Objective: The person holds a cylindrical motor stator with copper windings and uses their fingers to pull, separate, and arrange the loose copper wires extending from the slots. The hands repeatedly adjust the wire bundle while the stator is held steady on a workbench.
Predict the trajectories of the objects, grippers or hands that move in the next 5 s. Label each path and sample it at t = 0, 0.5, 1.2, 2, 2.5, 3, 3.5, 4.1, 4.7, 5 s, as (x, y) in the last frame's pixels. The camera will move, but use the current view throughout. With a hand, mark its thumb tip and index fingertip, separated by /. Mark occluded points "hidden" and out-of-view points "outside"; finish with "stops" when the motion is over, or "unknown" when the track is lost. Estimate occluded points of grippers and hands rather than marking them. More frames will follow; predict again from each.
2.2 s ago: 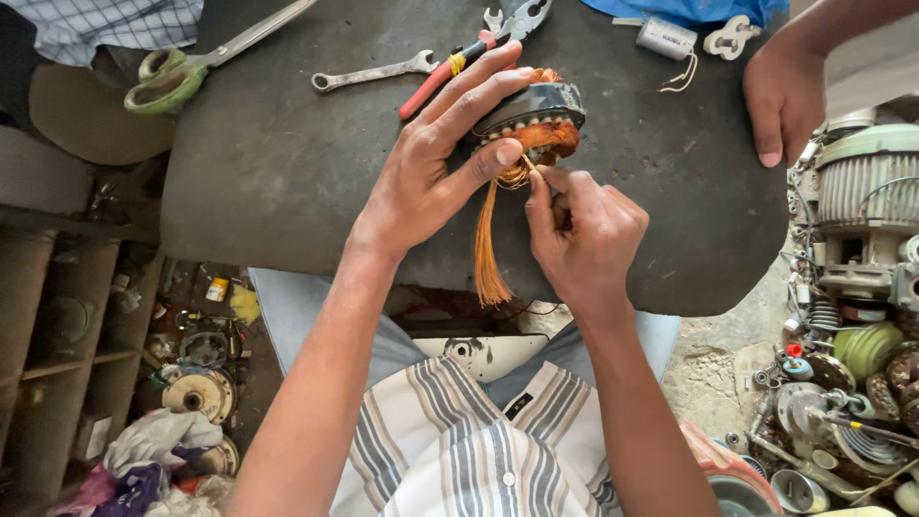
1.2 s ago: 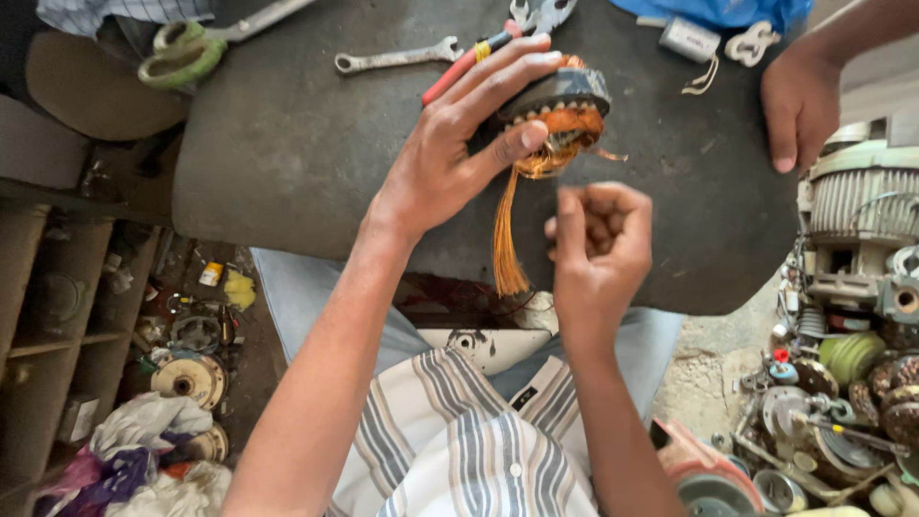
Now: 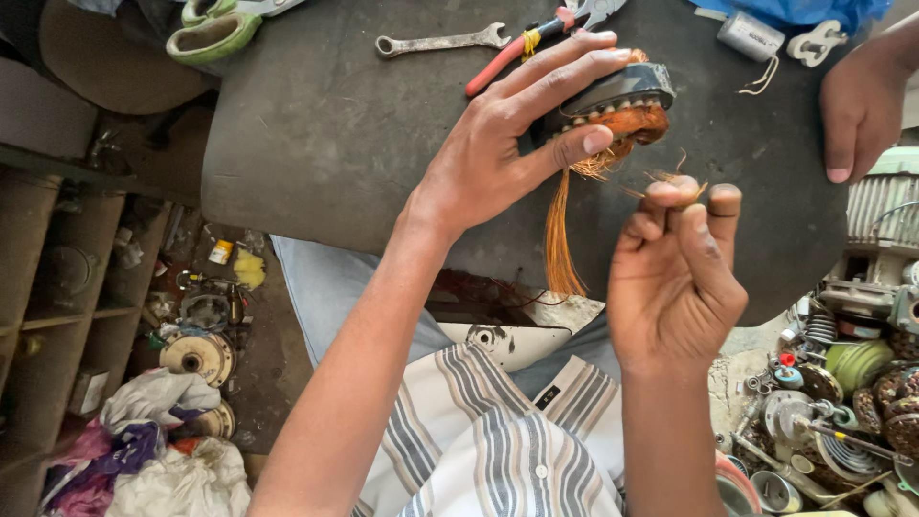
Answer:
right hand: (701, 222)/(723, 204) (705, 218)/(712, 187) (616, 321)/(614, 320) (637, 182)/(632, 186) (674, 214)/(712, 197) (560, 315)/(590, 312) (597, 161)/(636, 164) (655, 190)/(700, 186) (629, 188)/(674, 171) (674, 195)/(706, 168)

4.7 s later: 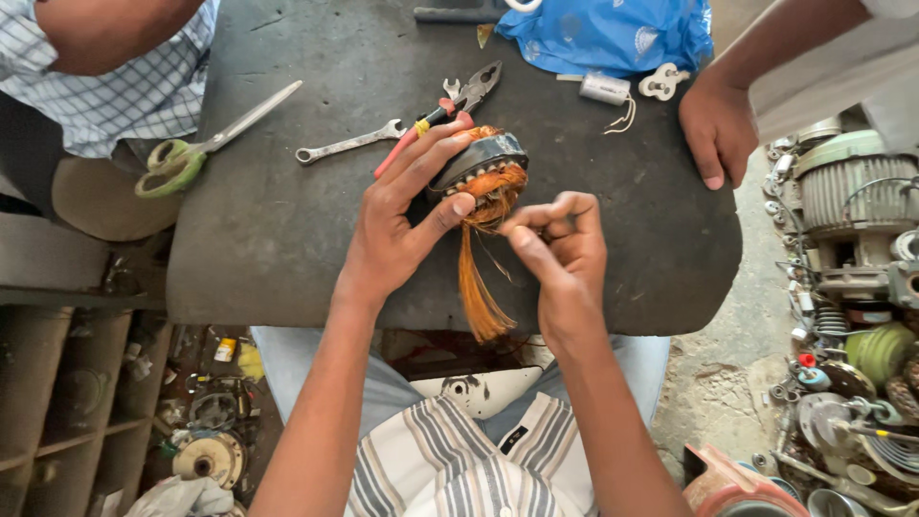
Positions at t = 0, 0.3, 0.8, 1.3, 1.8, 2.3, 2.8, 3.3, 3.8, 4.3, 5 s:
right hand: (517, 233)/(550, 213) (554, 233)/(576, 206) (572, 235)/(565, 210) (507, 252)/(501, 244) (563, 292)/(571, 273) (498, 265)/(497, 268) (547, 250)/(546, 227) (493, 317)/(454, 284) (493, 367)/(473, 343) (500, 246)/(505, 232) (485, 238)/(487, 237)

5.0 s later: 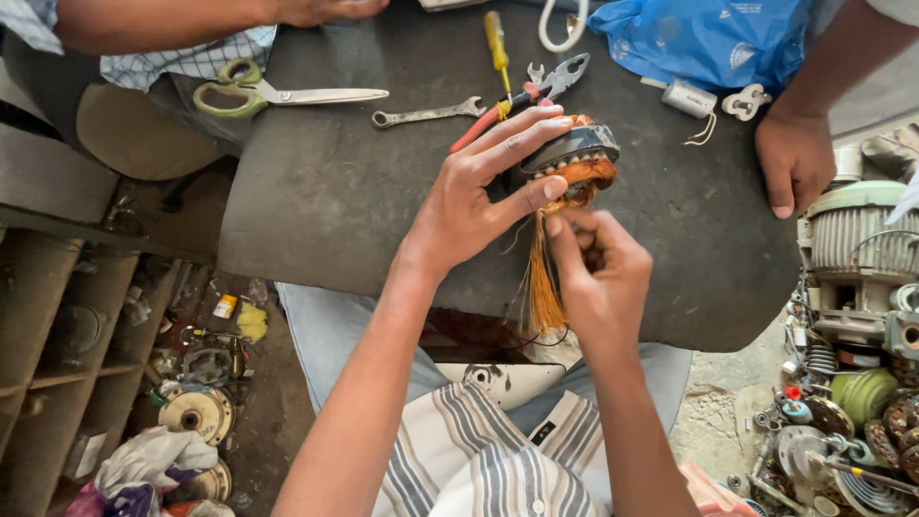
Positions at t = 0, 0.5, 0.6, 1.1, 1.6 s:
right hand: (554, 224)/(554, 224) (550, 309)/(549, 296) (581, 307)/(570, 292) (567, 229)/(571, 210) (567, 275)/(575, 269)

